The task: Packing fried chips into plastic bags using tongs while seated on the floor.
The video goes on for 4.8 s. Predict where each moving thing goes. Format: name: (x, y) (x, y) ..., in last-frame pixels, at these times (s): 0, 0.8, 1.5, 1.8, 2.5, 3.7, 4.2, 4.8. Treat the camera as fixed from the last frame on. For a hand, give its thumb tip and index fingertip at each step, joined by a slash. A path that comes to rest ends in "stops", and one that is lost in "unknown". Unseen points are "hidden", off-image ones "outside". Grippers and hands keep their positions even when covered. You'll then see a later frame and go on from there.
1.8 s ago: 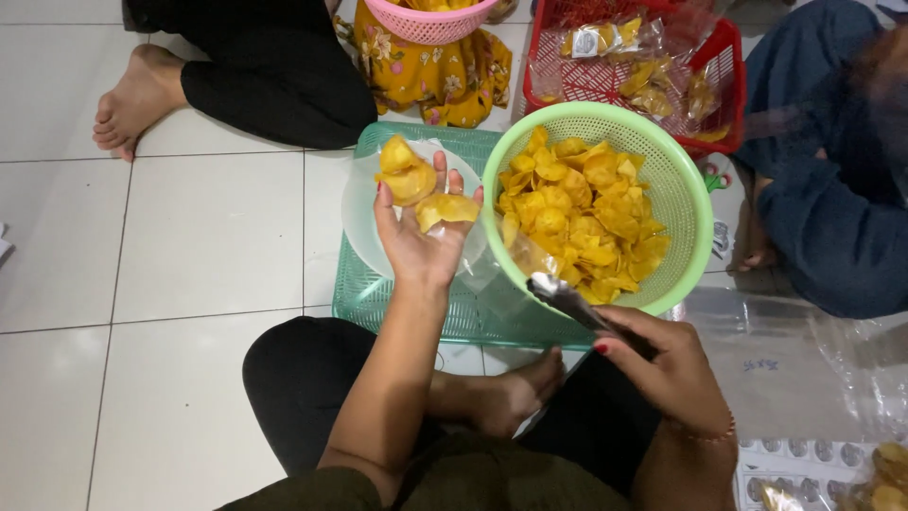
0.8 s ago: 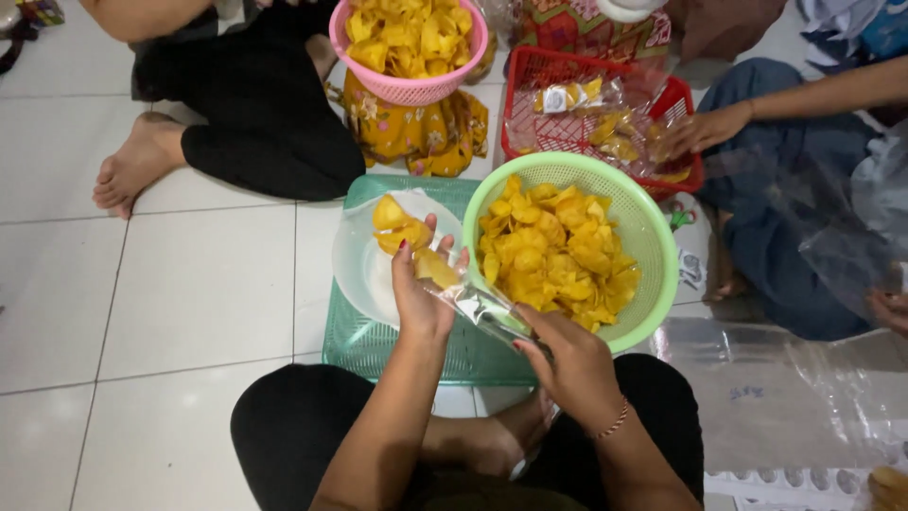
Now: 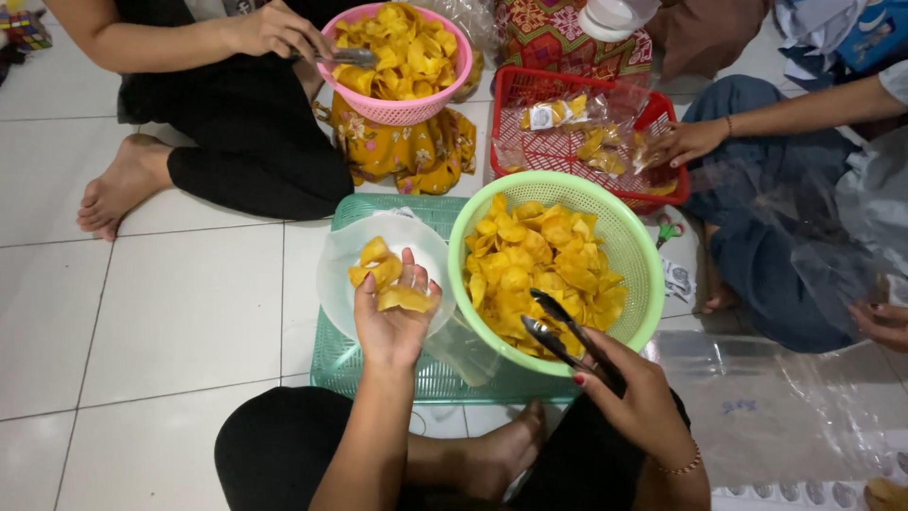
metal tongs: (575, 343) (593, 319) (569, 307) (560, 312) (565, 359) (509, 353) (505, 348) (573, 278)
clear plastic bag with chips: (404, 295) (395, 303) (390, 305) (390, 302) (418, 289) (435, 290) (425, 293) (399, 293)
yellow fried chip: hidden hidden hidden hidden (498, 324) (457, 314) (442, 315) (411, 309)
left hand: (368, 278)/(387, 252) (365, 284)/(397, 256) (357, 284)/(385, 269) (354, 282)/(382, 267) (386, 273)/(400, 262) (419, 275)/(436, 260) (399, 275)/(420, 258) (363, 271)/(384, 258)
right hand: (581, 382)/(585, 335) (597, 358)/(604, 329) (575, 325)/(583, 312) (570, 328)/(573, 321) (578, 389)/(583, 353) (518, 374)/(522, 344) (519, 381)/(530, 334) (577, 303)/(594, 275)

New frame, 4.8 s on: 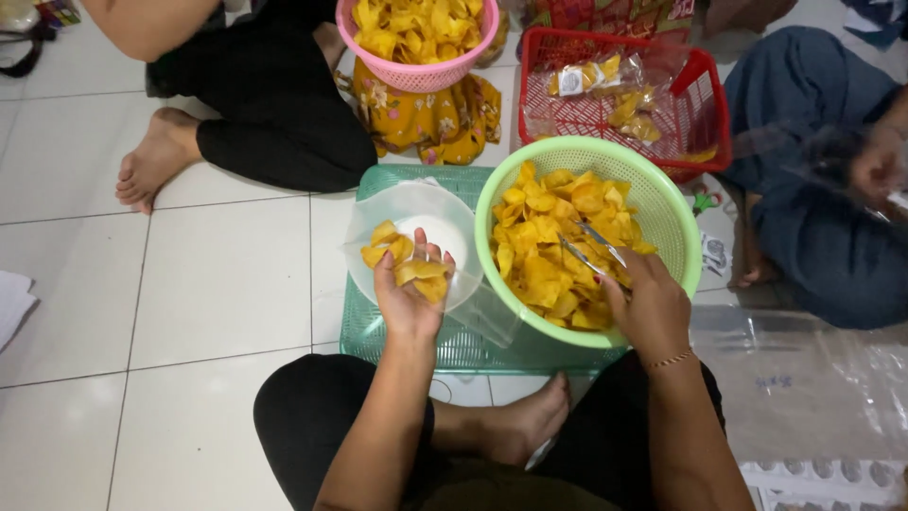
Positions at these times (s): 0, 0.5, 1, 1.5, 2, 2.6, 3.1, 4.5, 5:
metal tongs: (596, 255) (594, 226) (612, 321) (560, 327) (540, 313) (537, 309) (553, 312) (506, 302) (611, 299)
clear plastic bag with chips: (418, 273) (421, 272) (423, 258) (454, 265) (459, 270) (462, 270) (438, 264) (423, 282) (423, 282)
yellow fried chip: hidden hidden (546, 294) (503, 302) (482, 292) (482, 294) (453, 279) hidden hidden
left hand: (383, 251)/(403, 238) (391, 254)/(409, 242) (392, 243)/(406, 225) (429, 248)/(449, 227) (450, 256)/(468, 232) (452, 255)/(464, 232) (415, 252)/(430, 231) (418, 335)/(398, 304) (424, 367)/(387, 316)
right hand: (601, 281)/(619, 252) (594, 244)/(601, 216) (624, 345)/(616, 315) (583, 353)/(583, 324) (566, 332)/(567, 304) (568, 325)/(566, 299) (567, 350)/(580, 294) (485, 349)/(488, 346) (632, 318)/(587, 298)

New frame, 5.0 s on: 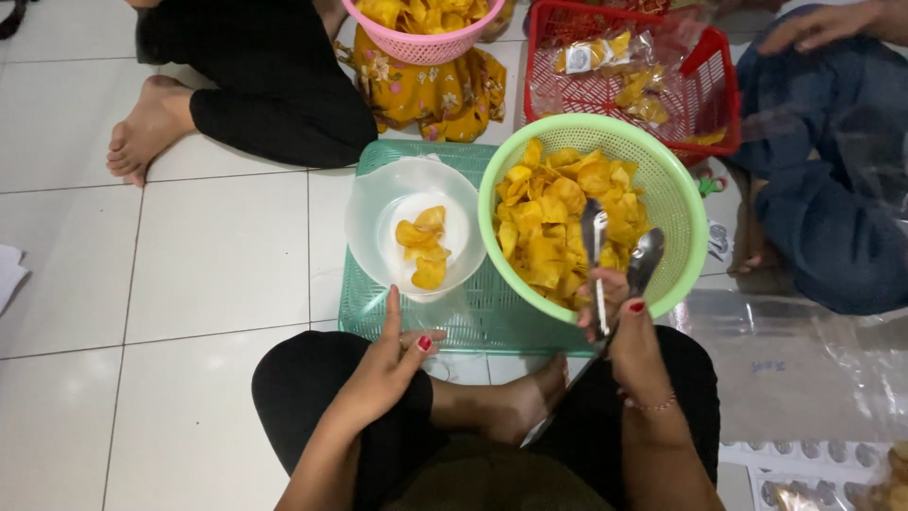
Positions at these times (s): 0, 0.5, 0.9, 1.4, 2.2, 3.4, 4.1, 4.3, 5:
metal tongs: (617, 277) (598, 269) (596, 261) (620, 265) (604, 254) (515, 350) (629, 297) (633, 287) (618, 291)
large yellow fried chip: hidden hidden hidden hidden hidden (468, 317) (564, 259) hidden hidden
left hand: (426, 341)/(389, 290) (413, 339)/(400, 290) (415, 345)/(408, 298) (426, 371)/(421, 301) (434, 378)/(429, 310) (434, 368)/(420, 294) (430, 366)/(415, 294) stops
right hand: (638, 295)/(592, 275) (593, 300)/(630, 267) (593, 282)/(613, 262) (616, 290)/(640, 268) (609, 273)/(620, 256) (547, 369)/(542, 332) (632, 319)/(645, 285) (634, 313)/(651, 277) (626, 314)/(636, 289)

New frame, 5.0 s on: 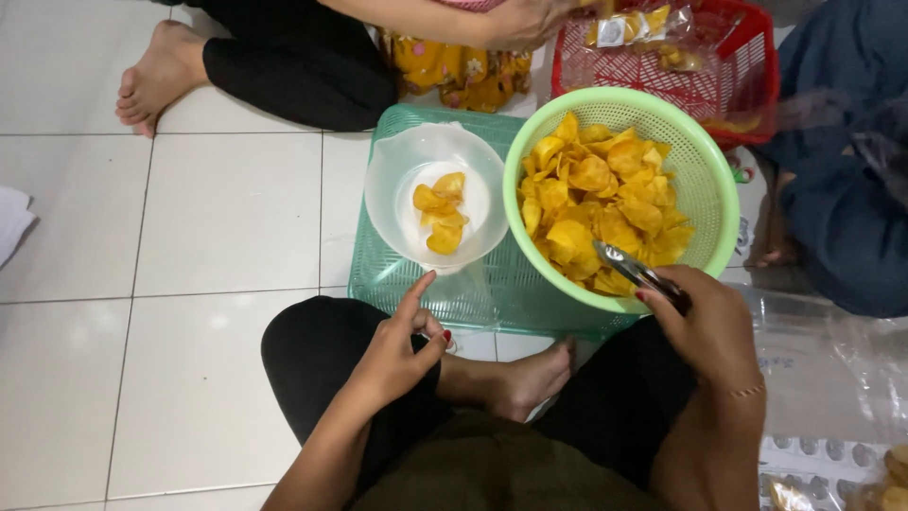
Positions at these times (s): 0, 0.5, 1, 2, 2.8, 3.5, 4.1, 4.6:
metal tongs: (638, 275) (523, 329) (544, 296) (604, 274) (610, 293) (803, 278) (736, 102) (686, 93)
clear plastic bag with chips: (444, 227) (442, 230) (454, 232) (445, 225) (468, 241) (749, 308) (685, 107) (663, 102)
yellow fried chip: (585, 258) (469, 307) (491, 258) (457, 246) hidden hidden hidden hidden
left hand: (440, 341)/(432, 271) (454, 336)/(444, 265) (495, 336)/(478, 264) (465, 334)/(438, 266) (434, 239)/(432, 238) (582, 310)/(591, 298) (572, 311)/(578, 305) (590, 309)/(582, 306)
right hand: (646, 299)/(658, 275) (554, 349)/(555, 314) (559, 316)/(562, 293) (624, 320)/(619, 283) (576, 357)/(588, 292) (760, 315)/(763, 305) (706, 131)/(702, 124) (667, 129)/(661, 118)

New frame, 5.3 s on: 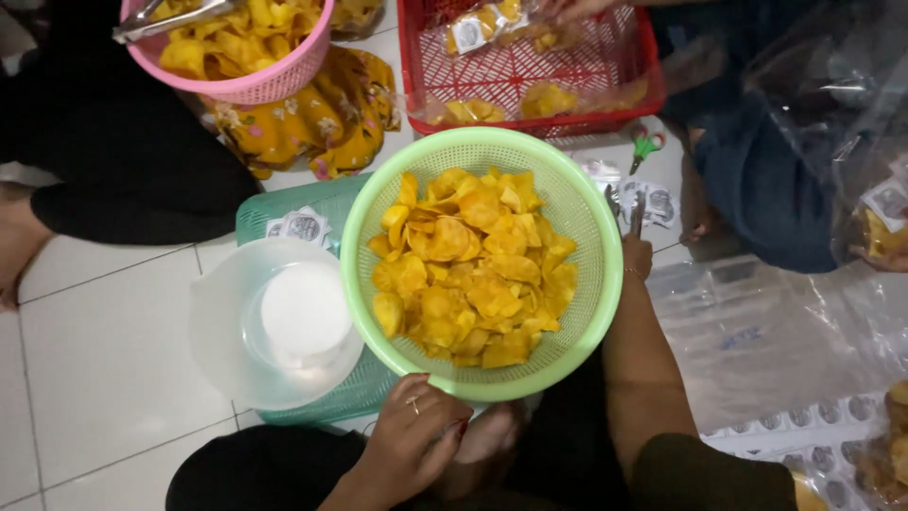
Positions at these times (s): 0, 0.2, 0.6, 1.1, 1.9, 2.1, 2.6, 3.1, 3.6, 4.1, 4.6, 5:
metal tongs: (626, 220) (630, 216) (629, 220) (657, 234) (613, 419) (600, 375) (509, 419) (855, 285) (652, 203) (722, 258) (493, 424) (462, 446)
empty clear plastic bag: hidden hidden (641, 171) (681, 180) (610, 382) (508, 328) (430, 370) (444, 418) (384, 370) (391, 382) (451, 482) (452, 496)
spare clear plastic bags: hidden hidden (641, 171) (684, 180) (624, 374) (516, 319) (441, 360) (691, 290) (644, 220) hidden hidden hidden
left hand: (457, 428)/(468, 415) (452, 434)/(461, 423) (447, 443)/(457, 434) (432, 483)/(438, 474) (522, 488)/(456, 361) (495, 435)/(409, 363) (418, 475)/(483, 409) (413, 453)/(431, 468) (387, 438)/(402, 415) (403, 447)/(416, 437) (427, 496)/(445, 480) (431, 500)/(453, 487)
right hand: (628, 233)/(623, 249) (639, 226)/(628, 240) (635, 242)/(627, 254) (636, 256)/(636, 252) (589, 461)/(593, 458) (560, 432)/(572, 438) (507, 503)/(481, 426) (767, 301)/(766, 299) (626, 244)/(629, 249) (677, 279)/(682, 261) (493, 477)/(491, 470) (506, 501)/(469, 495)

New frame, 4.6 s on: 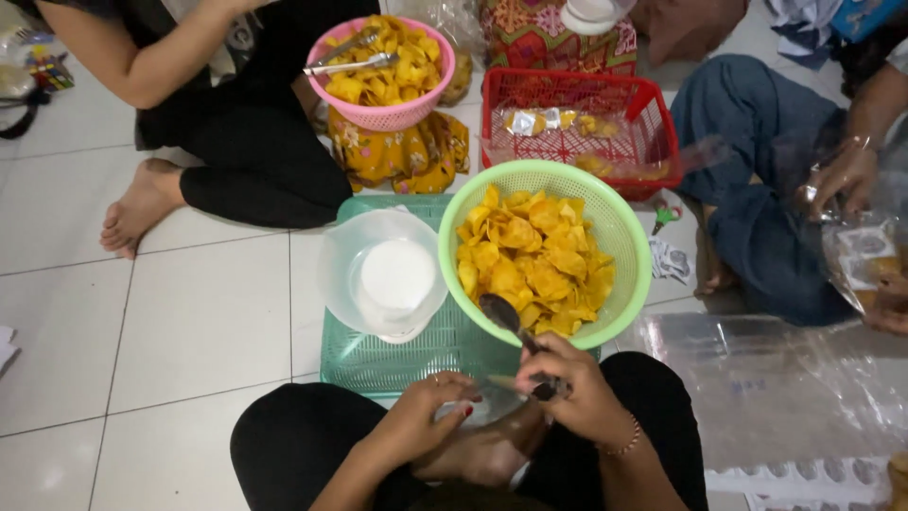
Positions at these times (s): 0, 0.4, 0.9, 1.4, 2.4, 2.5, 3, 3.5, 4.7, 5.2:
metal tongs: (525, 348) (498, 367) (491, 369) (474, 391) (497, 349) (528, 331) (523, 362) (503, 343) (481, 344) (518, 320)
empty clear plastic bag: (485, 397) (486, 405) (476, 403) (477, 412) (469, 385) (495, 377) (500, 380) (476, 365) (468, 352) (458, 352)
left hand: (462, 412)/(477, 404) (469, 408)/(488, 397) (476, 416)/(468, 415) (471, 430)/(465, 426) (454, 393)/(455, 378) (443, 418)/(440, 426) (420, 336)/(411, 282) (453, 359)/(414, 306) (485, 376)/(444, 332) (448, 338)/(424, 300)
right hand: (521, 390)/(521, 383) (527, 417)/(501, 400) (515, 410)/(501, 400) (496, 429)/(492, 409) (505, 397)/(491, 372) (518, 373)/(512, 327) (491, 389)/(497, 329) (456, 392)/(487, 325) (479, 375)/(481, 353) (510, 367)/(502, 340)

